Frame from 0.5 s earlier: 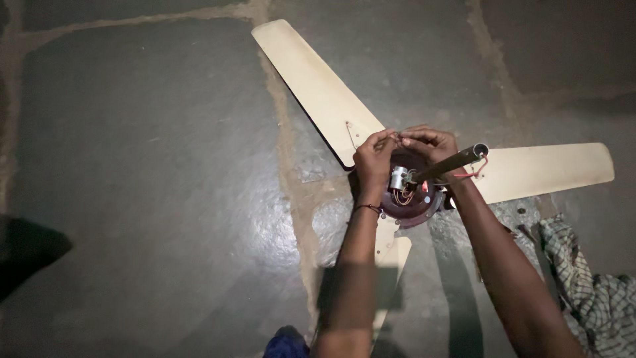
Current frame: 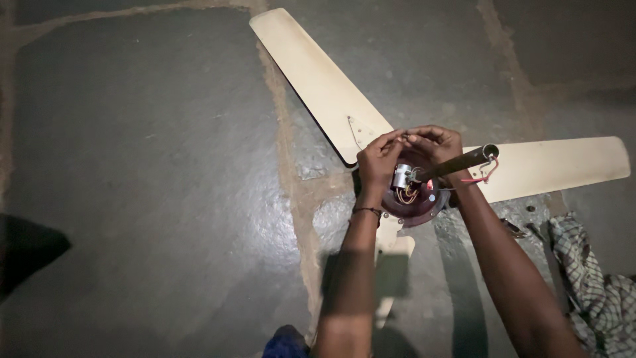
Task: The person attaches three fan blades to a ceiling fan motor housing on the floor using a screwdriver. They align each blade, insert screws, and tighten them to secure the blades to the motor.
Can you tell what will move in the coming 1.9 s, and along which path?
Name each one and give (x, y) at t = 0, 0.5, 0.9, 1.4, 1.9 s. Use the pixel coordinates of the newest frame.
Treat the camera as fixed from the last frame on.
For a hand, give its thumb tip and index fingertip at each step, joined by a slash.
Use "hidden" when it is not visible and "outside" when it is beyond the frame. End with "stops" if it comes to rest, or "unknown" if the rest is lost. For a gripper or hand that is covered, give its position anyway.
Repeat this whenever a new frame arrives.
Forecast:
cream fan blade: (319, 85) (319, 85) (319, 85) (322, 85) (324, 69)
small metal screw: (404, 134) (400, 138) (395, 141) (392, 143) (402, 146)
left hand: (398, 139)/(399, 130) (398, 141)/(395, 135) (381, 146)/(382, 136) (364, 151)/(356, 144) (369, 146)/(360, 138)
right hand: (413, 137)/(409, 131) (407, 139)/(405, 135) (406, 139)/(403, 134) (405, 147)/(401, 143) (414, 142)/(409, 140)

